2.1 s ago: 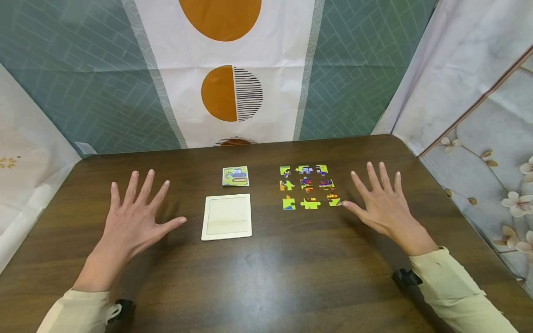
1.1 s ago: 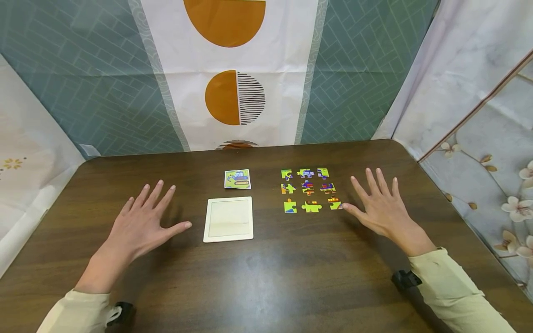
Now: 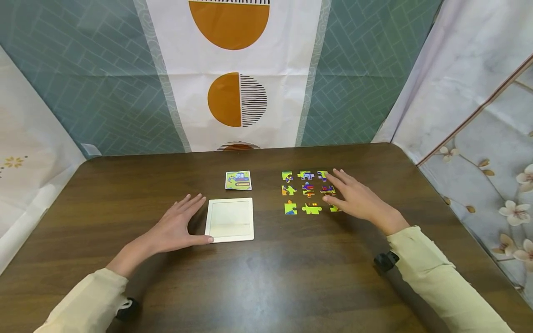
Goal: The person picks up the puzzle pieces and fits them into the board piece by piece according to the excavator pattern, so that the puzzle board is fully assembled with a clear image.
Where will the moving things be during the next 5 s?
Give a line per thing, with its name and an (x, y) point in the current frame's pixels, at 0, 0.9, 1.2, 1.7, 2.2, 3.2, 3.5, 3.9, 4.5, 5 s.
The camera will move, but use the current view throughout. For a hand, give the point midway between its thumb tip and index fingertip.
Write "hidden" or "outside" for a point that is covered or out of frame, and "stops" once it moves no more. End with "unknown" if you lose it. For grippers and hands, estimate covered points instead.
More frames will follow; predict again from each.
green corner puzzle piece with excavator arm: (287, 176) (287, 176) (287, 176) (287, 176) (286, 176) (279, 177) (275, 179) (262, 186) (243, 195) (225, 204)
right hand: (324, 187) (298, 172) (290, 171) (287, 174) (286, 175) (278, 176) (273, 178) (260, 185) (241, 195) (224, 204)

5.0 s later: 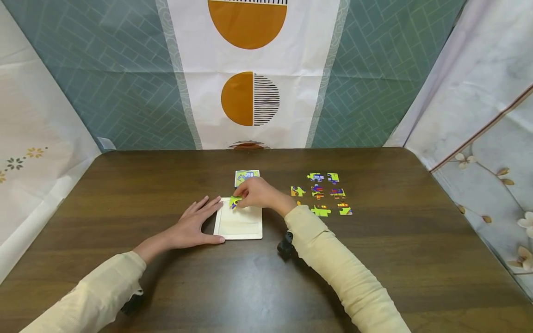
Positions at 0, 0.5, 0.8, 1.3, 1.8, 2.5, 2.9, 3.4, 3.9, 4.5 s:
right hand: (233, 202) (227, 206) (226, 207) (225, 207) (225, 207) (226, 205) (239, 190) (259, 180) (274, 175) (295, 170)

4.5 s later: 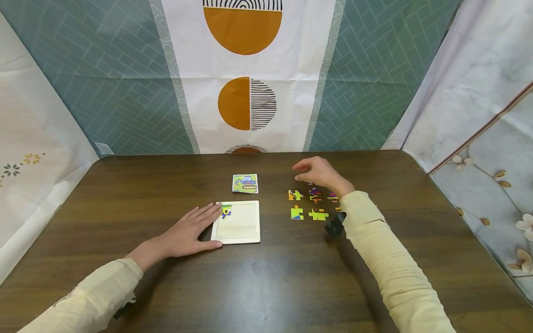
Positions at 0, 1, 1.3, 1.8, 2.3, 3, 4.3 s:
green edge puzzle piece with blue cab: hidden (313, 180) (313, 181) (311, 177) (303, 176) (291, 185) (254, 201)
right hand: (292, 174) (313, 179) (313, 179) (311, 178) (304, 177) (291, 186) (252, 203)

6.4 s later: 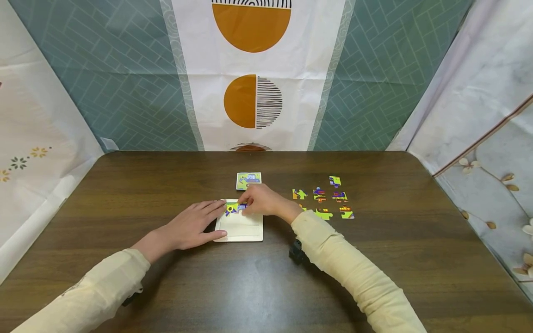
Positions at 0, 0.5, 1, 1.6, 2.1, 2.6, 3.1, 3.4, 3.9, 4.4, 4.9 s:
right hand: (238, 210) (238, 210) (238, 209) (237, 209) (239, 208) (239, 209) (240, 208) (242, 207) (256, 199) (278, 186) (296, 178)

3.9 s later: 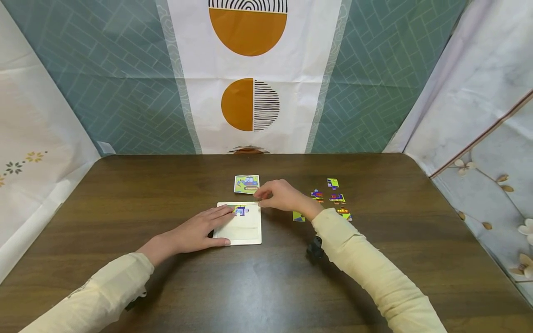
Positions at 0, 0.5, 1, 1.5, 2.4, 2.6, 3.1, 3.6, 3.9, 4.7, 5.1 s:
green corner puzzle piece with purple patch: (332, 183) (332, 183) (332, 183) (332, 183) (333, 183) (333, 183) (334, 182) (333, 181) (333, 181) (317, 181) (308, 184)
right hand: (254, 202) (276, 188) (294, 180) (316, 176) (330, 181) (330, 182) (330, 183) (329, 182) (329, 181) (314, 182) (305, 185)

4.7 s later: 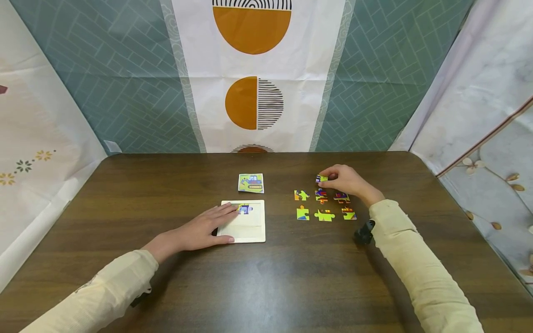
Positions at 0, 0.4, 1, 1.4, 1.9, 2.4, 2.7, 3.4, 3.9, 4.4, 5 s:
green corner puzzle piece with purple patch: (321, 179) (312, 183) (293, 188) (283, 192) (271, 198) (260, 202) (256, 205) (255, 208) stops
right hand: (318, 181) (309, 184) (289, 191) (278, 194) (266, 200) (254, 205) (251, 209) (249, 211) (249, 212) (249, 212) (255, 209)

